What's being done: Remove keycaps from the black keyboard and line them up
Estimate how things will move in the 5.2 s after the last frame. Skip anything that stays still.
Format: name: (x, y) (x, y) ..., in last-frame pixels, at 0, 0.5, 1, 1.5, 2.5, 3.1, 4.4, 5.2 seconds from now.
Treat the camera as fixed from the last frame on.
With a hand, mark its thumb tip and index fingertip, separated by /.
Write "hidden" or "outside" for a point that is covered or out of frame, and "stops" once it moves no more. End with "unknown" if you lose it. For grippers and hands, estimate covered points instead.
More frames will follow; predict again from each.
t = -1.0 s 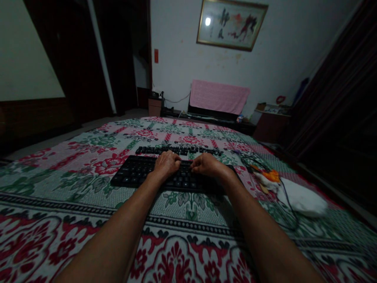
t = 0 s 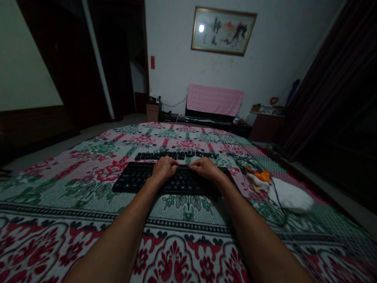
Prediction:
black keycap: hidden hidden hidden hidden hidden (184, 156) (191, 174) (189, 174)
left hand: (176, 165)/(178, 164) (165, 167)/(167, 165) (145, 165)/(145, 162) (141, 164)/(139, 162) (158, 170)/(159, 166) stops
right hand: (192, 167)/(189, 169) (211, 170)/(204, 166) (218, 169)/(216, 165) (218, 167)/(218, 163) (214, 165)/(211, 166) (185, 158)/(183, 154) (193, 179)/(191, 178) (192, 180)/(190, 178)

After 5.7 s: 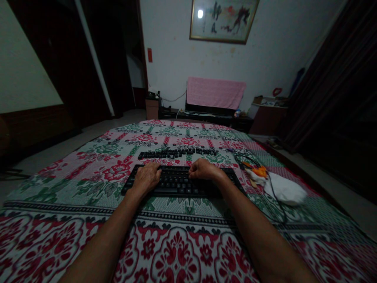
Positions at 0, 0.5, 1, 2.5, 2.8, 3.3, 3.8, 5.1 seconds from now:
black keycap: hidden hidden hidden (181, 156) (182, 156) (184, 172) stops
right hand: (192, 177)/(191, 177) (191, 177)/(190, 176) (191, 176)/(191, 177) (182, 156)/(182, 157) (184, 158)/(183, 157) (187, 177)/(184, 174) stops

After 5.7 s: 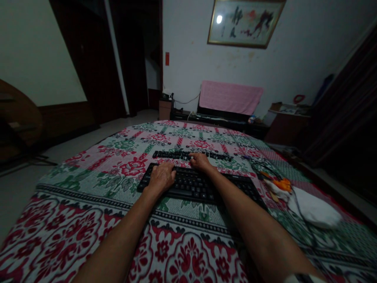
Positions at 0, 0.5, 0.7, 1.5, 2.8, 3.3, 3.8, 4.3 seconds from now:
black keycap: hidden (190, 160) (190, 160) (193, 161) (195, 175) stops
right hand: (192, 160)/(189, 155) (192, 160)/(190, 159) (192, 160)/(191, 162) (195, 163)/(194, 163) (196, 180)/(194, 178) (197, 181)/(196, 181) stops

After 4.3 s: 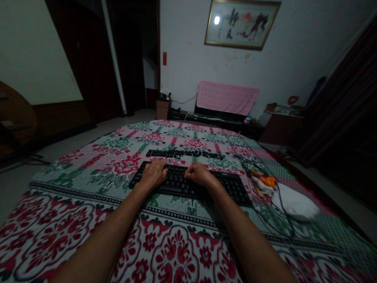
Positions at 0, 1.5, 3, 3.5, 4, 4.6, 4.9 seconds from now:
black keycap: (185, 174) (185, 174) (192, 168) (186, 170) stops
right hand: (187, 176)/(186, 178) (188, 178)/(185, 177) (194, 170)/(190, 170) (190, 172)/(186, 173) (187, 174)/(184, 176) (190, 176)/(185, 175) (190, 178)/(186, 176)

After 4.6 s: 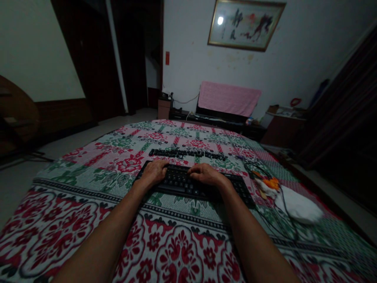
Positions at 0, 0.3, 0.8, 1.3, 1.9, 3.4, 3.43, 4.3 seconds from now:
black keycap: (188, 173) (189, 173) (188, 173) (187, 174) (188, 173) (191, 167) (191, 167) (195, 165)
right hand: (193, 176)/(188, 175) (193, 178)/(189, 177) (191, 177)/(188, 175) (190, 174)/(190, 178) (191, 174)/(189, 177) (193, 168)/(191, 168) (193, 168)/(191, 167) (197, 164)/(196, 165)

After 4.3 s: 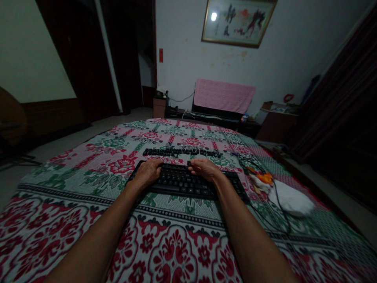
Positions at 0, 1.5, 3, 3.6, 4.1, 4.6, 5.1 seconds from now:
right hand: (191, 162)/(191, 163) (188, 168)/(182, 163) (188, 170)/(183, 166) (188, 170)/(182, 164) (183, 166)/(185, 163) (182, 164)/(186, 164) (185, 164)/(182, 159)

